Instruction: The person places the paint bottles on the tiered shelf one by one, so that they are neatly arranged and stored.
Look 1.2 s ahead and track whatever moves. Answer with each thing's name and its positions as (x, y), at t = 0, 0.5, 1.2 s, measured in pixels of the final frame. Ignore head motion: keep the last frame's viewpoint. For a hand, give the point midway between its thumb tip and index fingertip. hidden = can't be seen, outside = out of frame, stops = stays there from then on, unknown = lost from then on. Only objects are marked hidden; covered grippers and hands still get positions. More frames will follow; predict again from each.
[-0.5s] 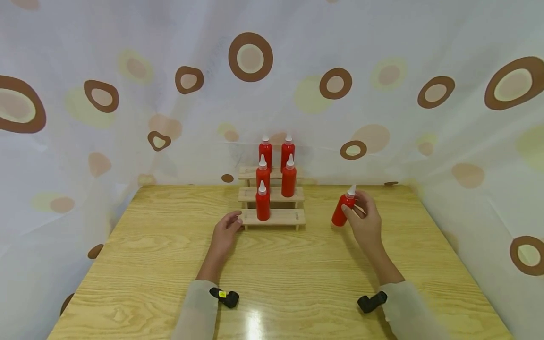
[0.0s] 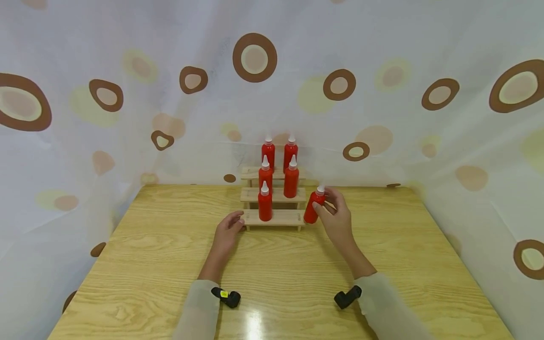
red paint bottle with white nozzle cap: (314, 207) (294, 205) (290, 205)
right hand: (323, 194) (301, 192) (296, 195)

